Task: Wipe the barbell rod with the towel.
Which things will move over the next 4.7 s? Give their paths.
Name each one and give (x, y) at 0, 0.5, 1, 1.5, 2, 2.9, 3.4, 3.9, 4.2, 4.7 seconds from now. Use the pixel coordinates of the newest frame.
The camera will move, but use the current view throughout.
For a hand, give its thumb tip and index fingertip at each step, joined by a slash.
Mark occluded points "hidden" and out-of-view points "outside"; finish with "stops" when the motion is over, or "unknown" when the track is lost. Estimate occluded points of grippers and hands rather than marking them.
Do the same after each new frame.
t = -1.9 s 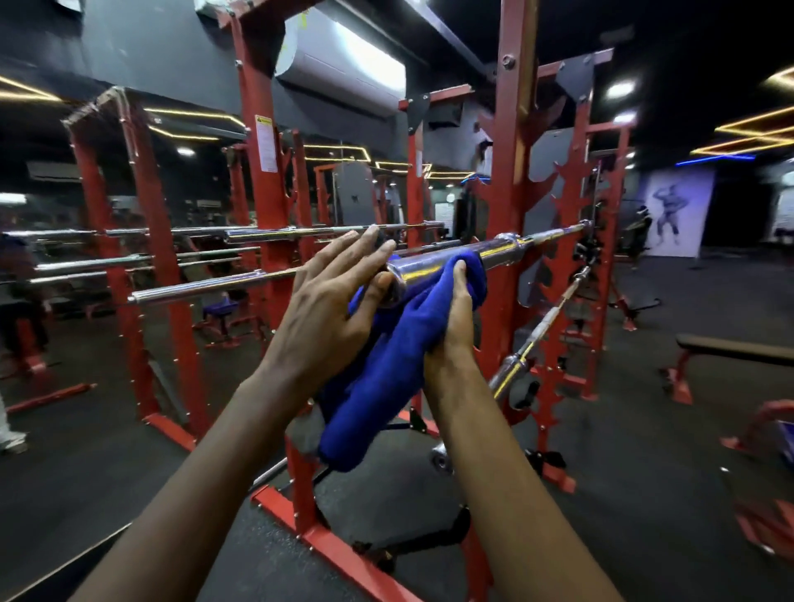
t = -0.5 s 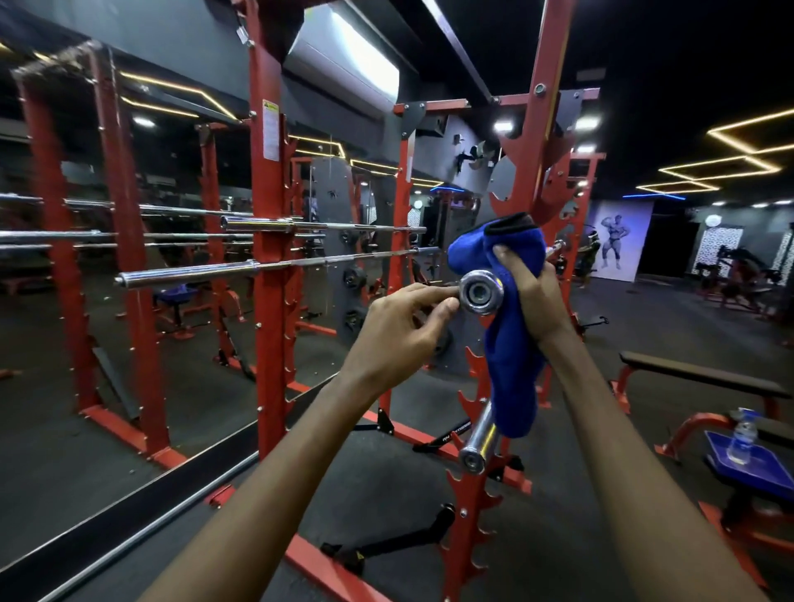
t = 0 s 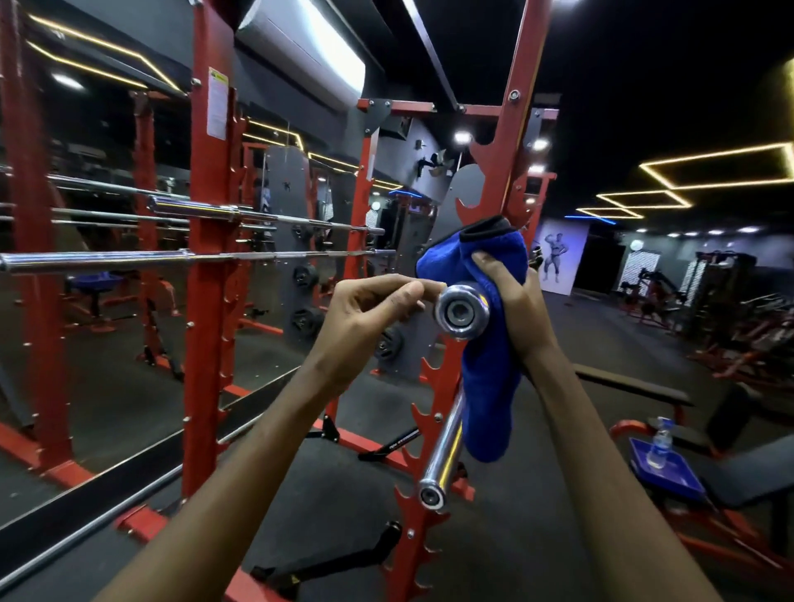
blue and grey towel: (486, 333) (474, 352) (459, 369) (409, 372) (467, 331) (462, 324) (432, 344) (435, 302) (420, 295) (327, 287)
left hand: (412, 284)/(433, 291) (453, 272)/(470, 263) (473, 275)/(485, 274) (484, 270)/(511, 279) (487, 268)/(516, 273) (484, 266)/(510, 264) (483, 266)/(506, 261) (422, 268)/(433, 262) (375, 265)/(385, 260) (250, 254)/(255, 247)
right hand: (475, 255)/(464, 274) (493, 251)/(480, 252) (483, 257)/(471, 289) (433, 324)/(460, 284) (463, 309)/(491, 269) (474, 298)/(495, 267) (471, 275)/(493, 271) (445, 245)/(465, 247) (426, 249)/(441, 250) (330, 246)/(341, 248)

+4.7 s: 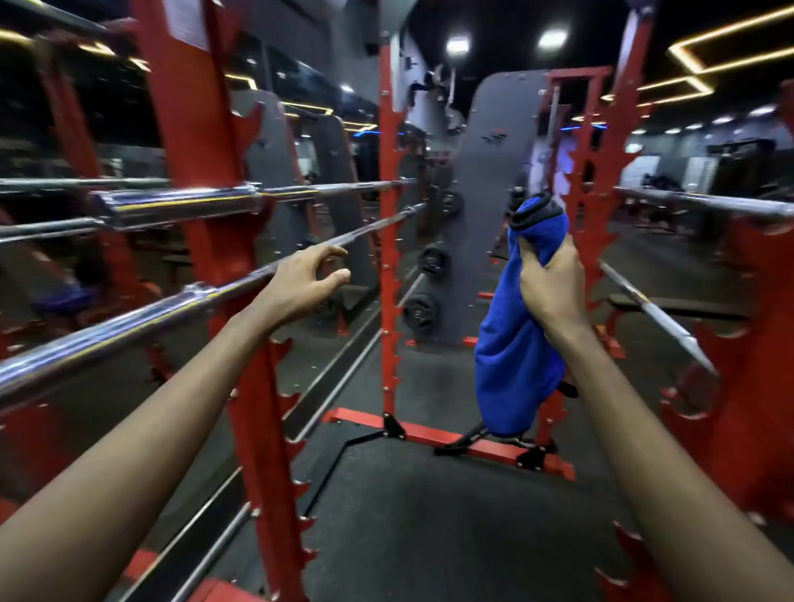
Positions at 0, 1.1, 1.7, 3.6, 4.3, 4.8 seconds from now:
blue and grey towel: (521, 320) (215, 259) (220, 254) (207, 279) (251, 248) (262, 254)
left hand: (344, 275)/(344, 259) (130, 213)/(124, 190) (123, 197)/(130, 202) (117, 202)/(124, 183) (175, 182)/(147, 199) (183, 190)/(164, 185)
right hand: (520, 235)/(530, 234) (178, 204)/(195, 190) (192, 185)/(202, 185) (202, 220)/(201, 231) (226, 188)/(246, 168) (231, 200)/(238, 178)

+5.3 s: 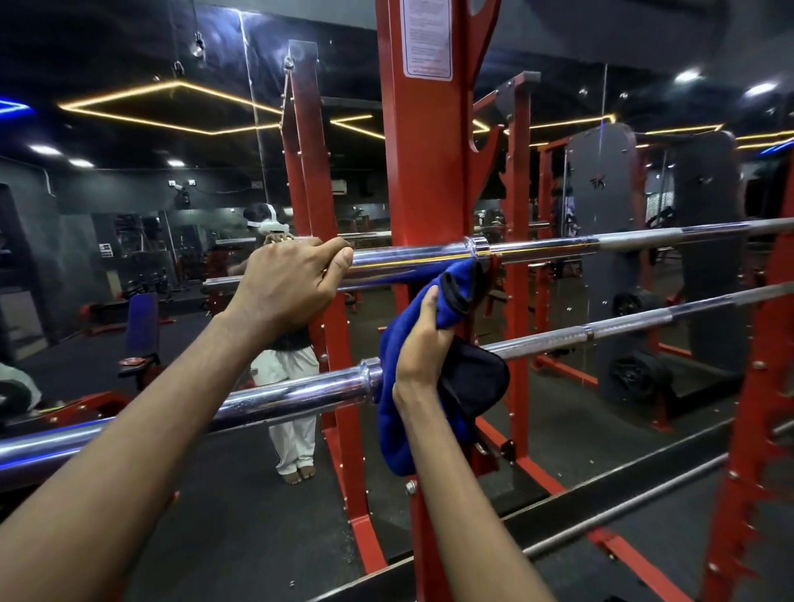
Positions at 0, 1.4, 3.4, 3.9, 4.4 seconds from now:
blue and grey towel: (434, 360) (543, 307) (557, 309) (582, 307) (605, 304)
left hand: (346, 252)/(342, 254) (449, 256)/(440, 245) (511, 260)/(474, 235) unknown
right hand: (429, 288)/(431, 285) (506, 226)/(518, 222) (587, 233)/(599, 230) unknown

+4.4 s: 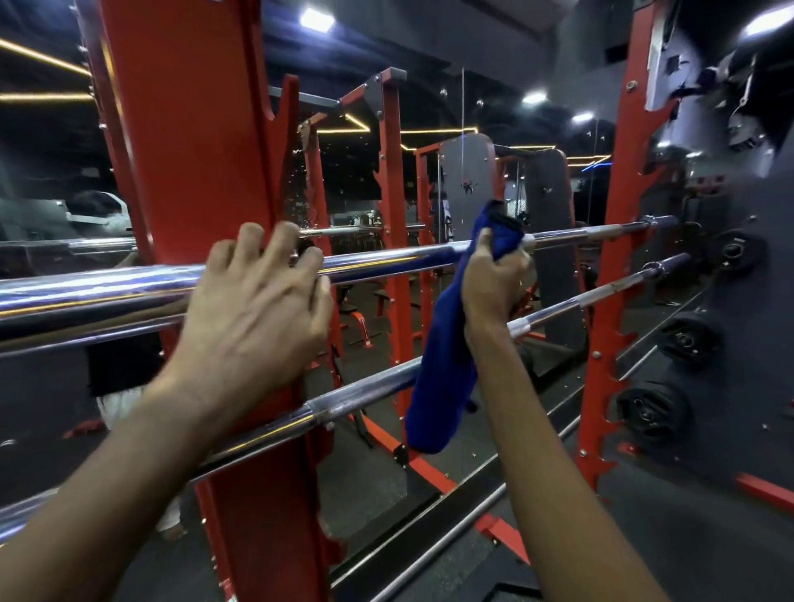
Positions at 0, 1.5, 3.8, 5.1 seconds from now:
blue and grey towel: (462, 325) (556, 294) (607, 261) (596, 242)
left hand: (325, 277)/(304, 252) (520, 250)/(496, 247) (586, 231)/(577, 209) (578, 236)/(564, 222)
right hand: (467, 231)/(480, 230) (556, 231)/(552, 214) (614, 215)/(632, 216) (596, 245)/(608, 213)

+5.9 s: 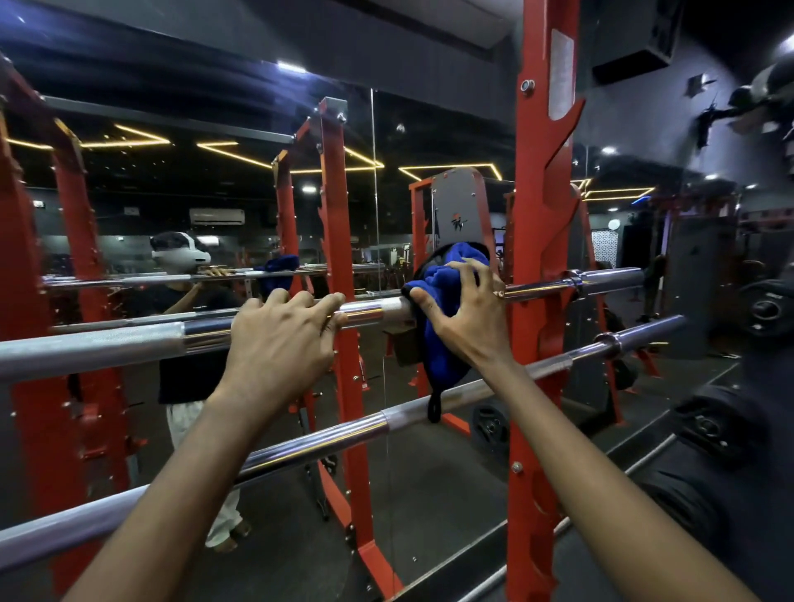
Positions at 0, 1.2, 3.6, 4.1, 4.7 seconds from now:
blue and grey towel: (447, 317) (561, 321) (656, 324) (683, 340) (641, 348)
left hand: (335, 314)/(334, 287) (503, 298)/(481, 292) (543, 295)/(516, 289) (612, 362)/(607, 343) (600, 353)/(590, 337)
right hand: (420, 288)/(443, 272) (558, 296)/(569, 284) (680, 346)/(674, 343) (667, 321)/(677, 325) (631, 331)/(640, 331)

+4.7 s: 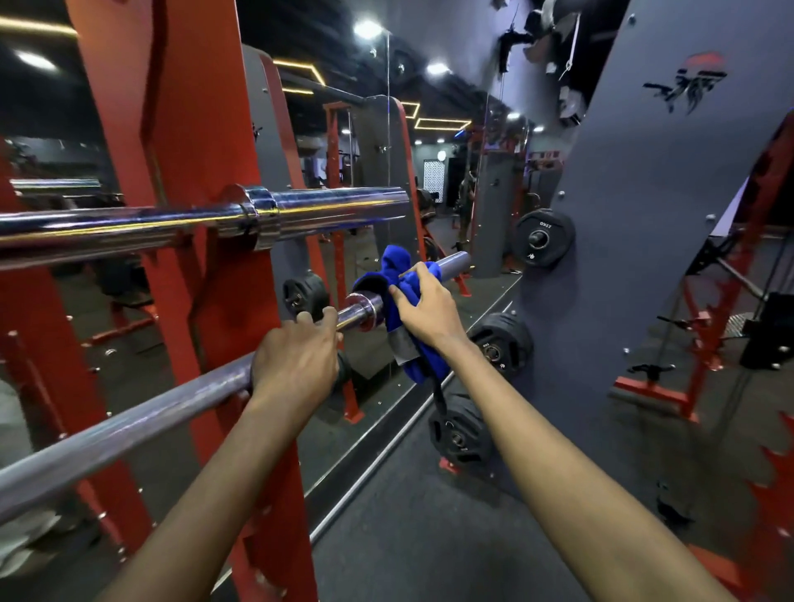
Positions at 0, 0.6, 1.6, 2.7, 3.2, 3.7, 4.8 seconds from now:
blue and grey towel: (404, 310) (408, 305) (431, 297) (469, 272) (470, 276) (471, 281) (418, 274)
left hand: (339, 331)/(330, 305) (339, 325)/(329, 302) (386, 298)/(365, 282) (422, 289)/(387, 286) (421, 288)/(387, 284) (420, 290)/(385, 284) (366, 298)/(341, 300)
right hand: (391, 288)/(404, 286) (398, 284)/(413, 285) (425, 279)/(430, 273) (470, 257)/(477, 253) unknown

